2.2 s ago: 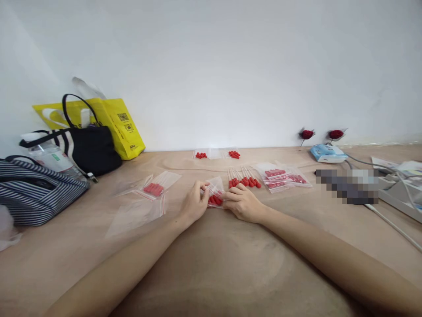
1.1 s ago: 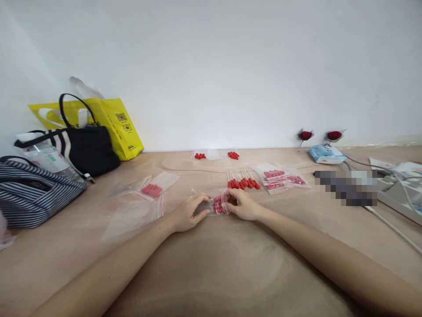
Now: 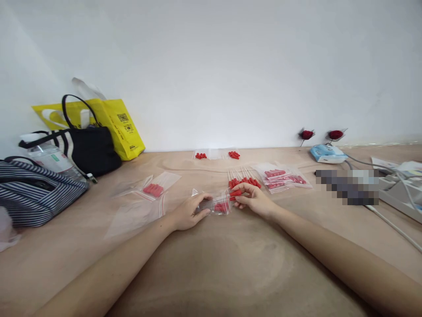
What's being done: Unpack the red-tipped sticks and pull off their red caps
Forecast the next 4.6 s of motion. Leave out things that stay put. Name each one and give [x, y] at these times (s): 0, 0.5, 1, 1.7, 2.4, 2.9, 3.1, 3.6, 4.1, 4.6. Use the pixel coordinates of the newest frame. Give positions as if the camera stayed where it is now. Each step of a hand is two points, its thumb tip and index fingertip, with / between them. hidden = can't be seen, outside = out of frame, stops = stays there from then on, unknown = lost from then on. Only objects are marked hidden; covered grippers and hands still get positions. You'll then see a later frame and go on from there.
clear zip bag: [212, 203] [212, 205] [210, 210] [210, 210] [210, 210] [213, 211] [209, 211] stops
bunch of red-tipped sticks: [226, 195] [249, 183] [220, 173] [222, 178] [223, 183] stops
bunch of red-tipped sticks: hidden [213, 212] [213, 212] [213, 212] [213, 212] [213, 212] [213, 212] [213, 214] [223, 208] [267, 174]
left hand: [209, 210]/[214, 200] [209, 215]/[214, 205] [214, 180]/[216, 180] [222, 173]/[218, 171] [223, 183]/[220, 180] [213, 194]/[217, 192] [212, 221]/[216, 206] [213, 218]/[218, 205] [212, 220]/[217, 204] [215, 237]/[226, 221]
right hand: [233, 199]/[233, 193] [262, 180]/[264, 179] [224, 178]/[218, 178] [240, 189]/[235, 189] [231, 209]/[229, 210] [232, 211]/[225, 210] [227, 225]/[220, 211] [218, 222]/[217, 217] [234, 212]/[230, 207] [278, 178]/[276, 173]

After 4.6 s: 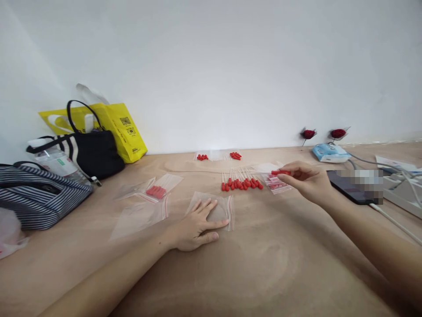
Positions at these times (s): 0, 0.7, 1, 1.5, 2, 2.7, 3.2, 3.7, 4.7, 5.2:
clear zip bag: [211, 211] [213, 212] [215, 212] [168, 206] [139, 216] [124, 218] stops
clear zip bag: [161, 188] [161, 188] [161, 188] [161, 188] [161, 188] [166, 184] [208, 186] [208, 188] stops
bunch of red-tipped sticks: [269, 174] [250, 178] [250, 179] [250, 177] [250, 177] hidden hidden hidden hidden hidden
left hand: [218, 238]/[229, 222] [226, 216]/[234, 204] [224, 205]/[223, 193] [170, 190]/[165, 190] [168, 213]/[171, 207] [163, 191]/[165, 194] [213, 195]/[213, 196] [204, 202]/[204, 206] [212, 200]/[213, 204] [213, 200]/[212, 205]
right hand: [280, 178]/[279, 173] [252, 182]/[248, 180] [252, 182]/[250, 180] [248, 189]/[246, 188] [248, 191]/[246, 189] [248, 191]/[245, 190] [247, 192]/[244, 192] [226, 206]/[222, 198] [219, 203]/[215, 199] [218, 202]/[216, 205]

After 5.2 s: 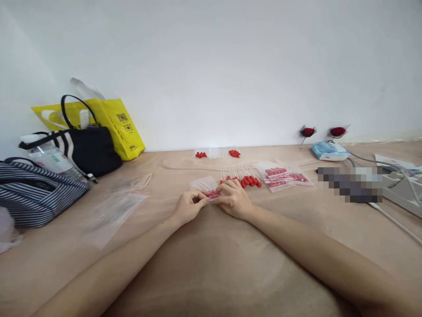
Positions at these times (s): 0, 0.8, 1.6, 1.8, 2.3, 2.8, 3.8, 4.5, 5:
clear zip bag: [205, 188] [205, 185] [203, 191] [205, 192] [203, 204] [204, 205] [201, 207] stops
left hand: [210, 198]/[210, 204] [210, 197]/[210, 201] [203, 193]/[204, 196] [203, 194]/[205, 195] [203, 211]/[204, 198] [204, 214]/[206, 202] [221, 180]/[220, 176] [210, 183]/[211, 184] [205, 195]/[209, 193]
right hand: [216, 200]/[213, 203] [213, 194]/[216, 206] [210, 202]/[211, 211] [215, 200]/[216, 209] [221, 200]/[221, 201] [214, 213]/[211, 198] [215, 213]/[213, 199] [215, 214]/[214, 202] [214, 220]/[213, 207]

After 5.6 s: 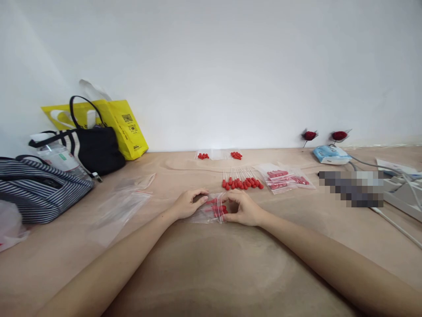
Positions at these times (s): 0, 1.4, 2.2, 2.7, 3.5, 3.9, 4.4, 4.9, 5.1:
red-tipped stick: hidden [208, 242] [221, 214] [238, 175] [238, 178] hidden hidden hidden hidden
red-tipped stick: hidden hidden hidden [247, 219] [247, 219] [258, 181] [238, 177] [235, 178] [234, 178]
right hand: [223, 221]/[220, 205] [234, 262]/[222, 238] [229, 217]/[219, 213] [247, 179]/[237, 177] [257, 230]/[261, 223] [269, 179]/[270, 179] [233, 178]/[235, 181] [230, 179]/[233, 181] [231, 179]/[232, 181]

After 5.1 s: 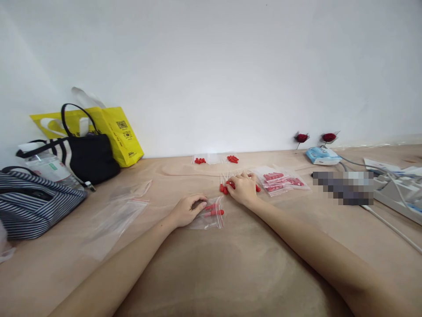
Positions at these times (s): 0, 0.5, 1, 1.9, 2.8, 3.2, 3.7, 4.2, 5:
clear zip bag: [206, 214] [206, 214] [210, 214] [232, 216] [235, 216] [237, 214] [235, 213] [235, 212] [237, 208]
bunch of red-tipped sticks: [210, 211] [210, 211] [211, 210] [232, 219] [232, 216] [230, 213] [228, 213] [225, 214] [191, 212]
left hand: [206, 204]/[209, 202] [208, 202]/[210, 202] [208, 217]/[215, 209] [213, 220]/[219, 218] [227, 228]/[224, 213] [229, 225]/[232, 214] [225, 220]/[226, 217] [224, 218]/[223, 221] [186, 217]/[190, 211]
right hand: [229, 183]/[230, 185] [226, 185]/[230, 186] [244, 207]/[236, 206] [249, 230]/[239, 212] [238, 219]/[233, 211] [238, 215]/[240, 211] [241, 217]/[240, 210] [241, 217]/[239, 208] [252, 212]/[244, 206]

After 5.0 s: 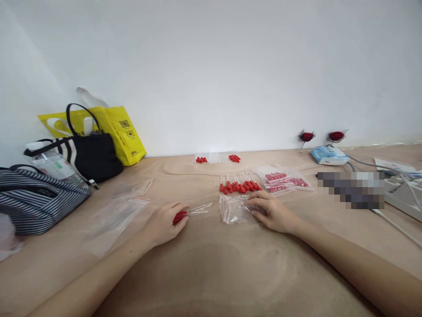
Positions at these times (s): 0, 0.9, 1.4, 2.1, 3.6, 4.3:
clear zip bag: [237, 209] [232, 217] [232, 217] [232, 215] [125, 197] [124, 206]
bunch of red-tipped sticks: [190, 212] [220, 184] stops
left hand: [186, 217]/[190, 210] [219, 180]/[217, 182] [216, 186]/[214, 181] [216, 178]/[216, 177] [130, 206]/[127, 196] [215, 207]/[215, 201]
right hand: [252, 213]/[244, 206] [244, 233]/[234, 223] [244, 233]/[234, 223] [244, 233]/[234, 226] [247, 202]/[241, 197] [273, 179]/[271, 178]

